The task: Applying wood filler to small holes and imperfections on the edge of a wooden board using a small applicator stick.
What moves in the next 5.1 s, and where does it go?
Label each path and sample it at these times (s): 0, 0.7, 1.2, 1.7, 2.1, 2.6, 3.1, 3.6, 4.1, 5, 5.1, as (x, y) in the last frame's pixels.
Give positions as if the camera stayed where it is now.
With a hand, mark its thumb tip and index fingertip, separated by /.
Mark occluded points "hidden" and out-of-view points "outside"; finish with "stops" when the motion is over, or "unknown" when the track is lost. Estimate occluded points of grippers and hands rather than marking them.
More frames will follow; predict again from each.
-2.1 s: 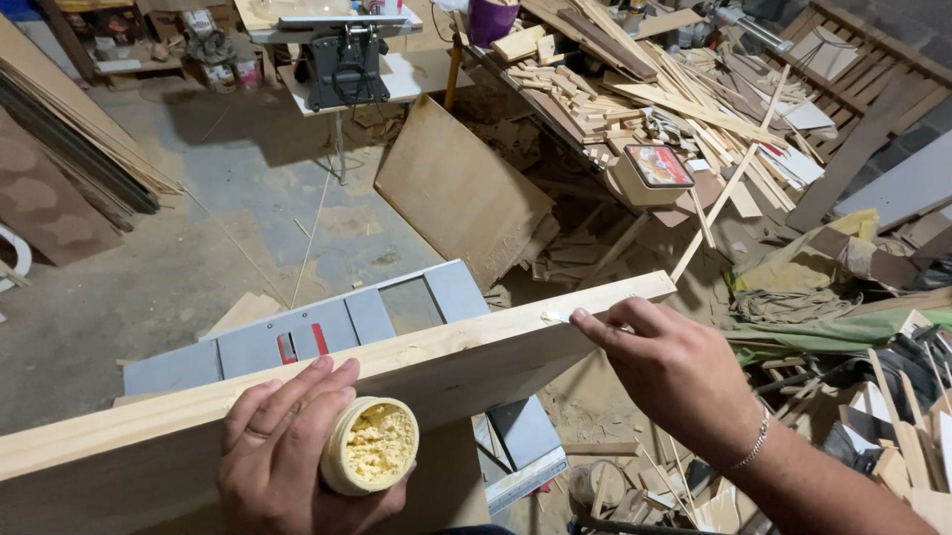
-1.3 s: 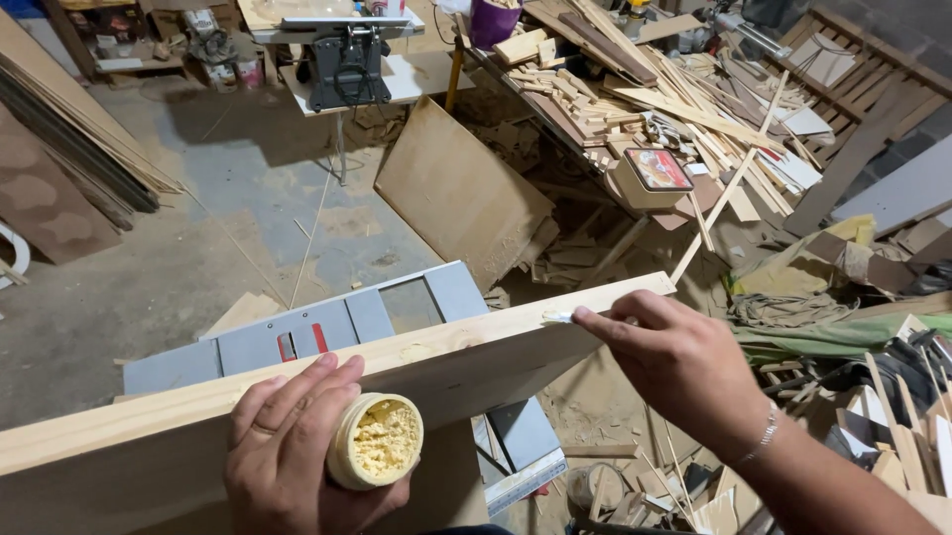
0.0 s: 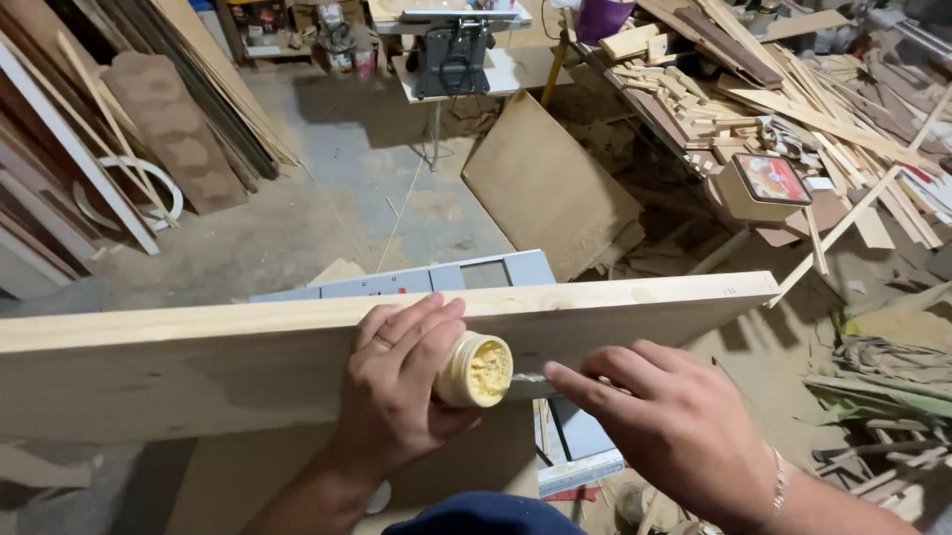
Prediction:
small jar of yellow wood filler: (476, 370) (470, 375) (480, 376) (467, 376) (458, 377) (461, 375) (463, 371) (460, 370) (457, 369) (452, 364) (452, 362)
small metal applicator knife: (535, 377) (510, 402) (601, 396) (749, 292) (758, 297) (761, 297) (745, 291) (740, 293) (734, 288) (747, 283) (729, 283)
left hand: (493, 410)/(462, 326) (477, 393)/(458, 331) (488, 423)/(467, 332) (448, 375)/(448, 336) (450, 384)/(442, 339) (447, 365)/(445, 333) (442, 354)/(448, 331) (448, 350)/(444, 333) (445, 356)/(443, 332) stops
right hand: (592, 390)/(546, 368) (548, 396)/(512, 388) (633, 412)/(603, 390) (782, 318)/(761, 290) (795, 317)/(771, 295) (796, 319)/(774, 294) (779, 315)/(755, 295) (774, 316)/(750, 295) (773, 310)/(748, 291) (790, 302)/(757, 289) (766, 308)/(739, 287)

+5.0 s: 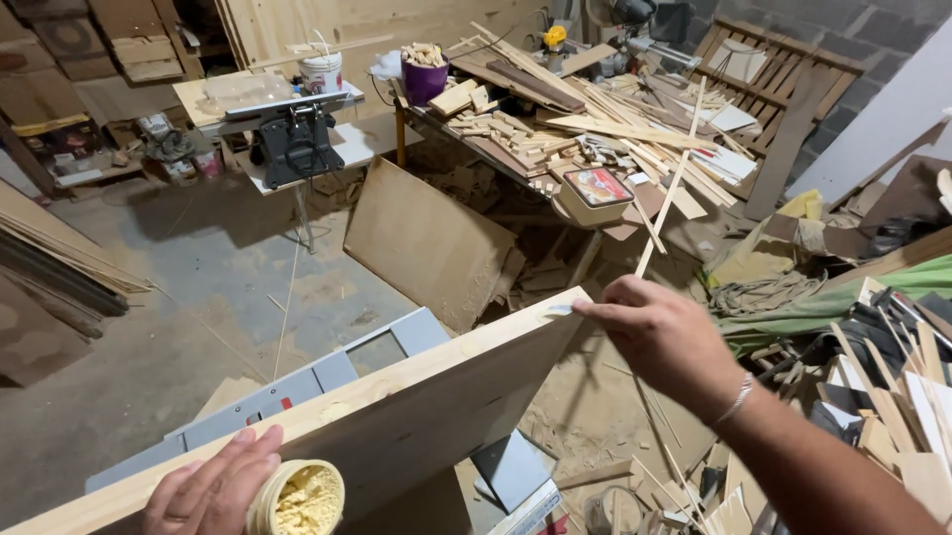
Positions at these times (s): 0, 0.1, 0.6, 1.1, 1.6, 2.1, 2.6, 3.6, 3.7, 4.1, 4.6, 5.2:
small jar of yellow wood filler: (299, 501) (300, 497) (297, 505) (468, 459) (529, 424) (545, 415) (545, 405) (550, 387) stops
small metal applicator knife: (565, 309) (552, 314) (565, 325) (538, 390) (556, 432) (575, 417) (584, 429) (590, 304) (587, 303) (585, 313) (601, 304) (599, 301)
left hand: (291, 488)/(276, 460) (291, 490)/(279, 460) (332, 525)/(271, 453) (499, 489)/(447, 412) (541, 441)/(515, 379) (542, 425)/(537, 374) (543, 417)/(535, 365) (528, 423)/(535, 350) (524, 421)/(532, 357) (529, 424)/(526, 370) (524, 428)/(526, 370) (524, 431)/(537, 359)
right hand: (601, 316)/(574, 312) (587, 326)/(560, 315) (604, 345)/(577, 327) (571, 411)/(549, 385) (598, 442)/(569, 428) (607, 422)/(581, 409) (608, 436)/(580, 425) (619, 326)/(611, 330) (619, 330)/(606, 327) (598, 331)/(595, 343) (632, 328)/(607, 304) (633, 312)/(605, 298)

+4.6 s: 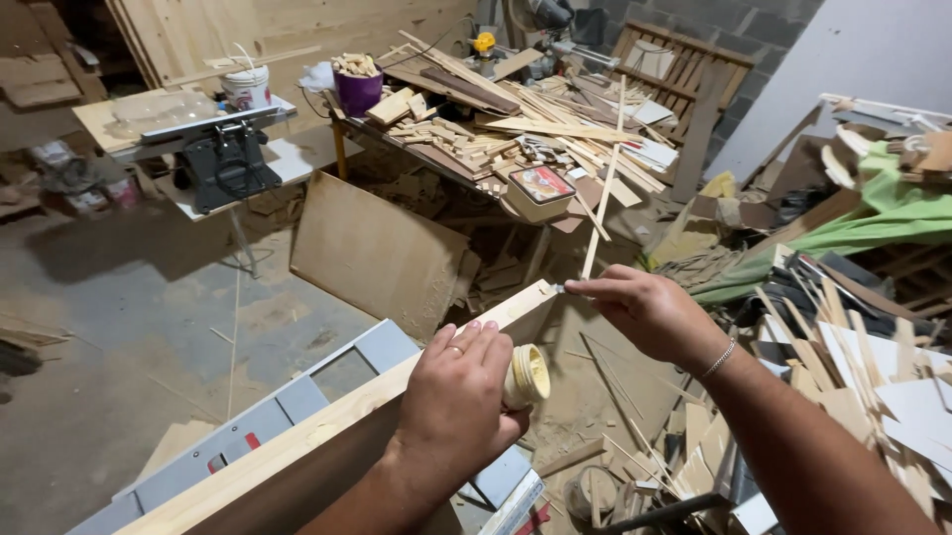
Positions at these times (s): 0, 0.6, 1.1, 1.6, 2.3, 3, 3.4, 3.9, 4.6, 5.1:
left hand: (508, 411)/(504, 356) (508, 413)/(513, 345) (522, 402)/(512, 338) (526, 402)/(511, 339) (528, 402)/(515, 339) (514, 407)/(516, 340) (513, 407)/(512, 337) (515, 402)/(514, 342) stops
right hand: (593, 306)/(568, 287) (592, 292)/(565, 282) (582, 297)/(556, 284) (585, 289)/(559, 280) (593, 293)/(565, 285) (585, 301)/(560, 290) (591, 293)/(566, 287) (615, 302)/(578, 289) (607, 294)/(588, 293) (576, 291)/(553, 283)

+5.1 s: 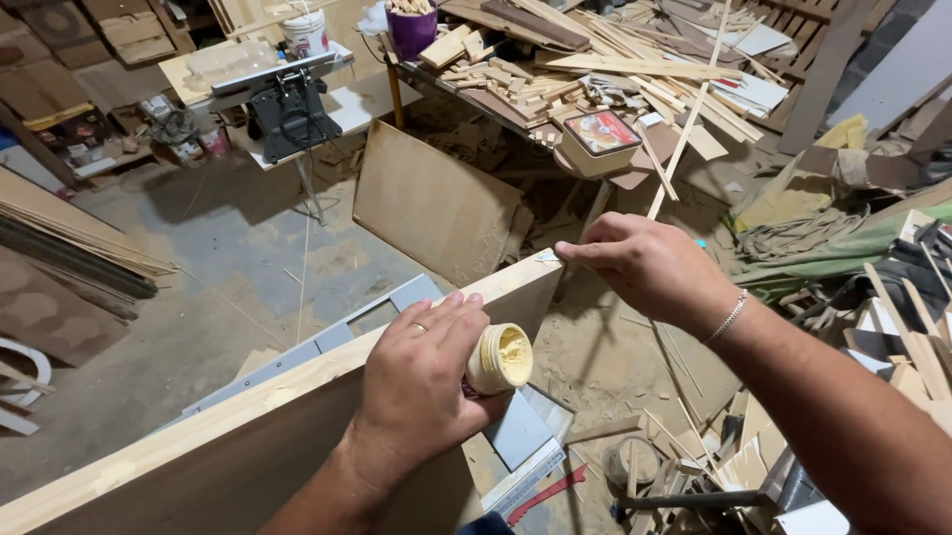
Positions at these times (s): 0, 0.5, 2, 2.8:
small jar of yellow wood filler: (500, 358) (500, 359) outside outside
small metal applicator knife: (552, 257) (551, 268) (500, 463) hidden
left hand: (493, 384)/(487, 319) (501, 388)/(486, 320) outside outside
right hand: (582, 263)/(554, 252) (586, 275)/(558, 262) (507, 479)/(496, 471) outside

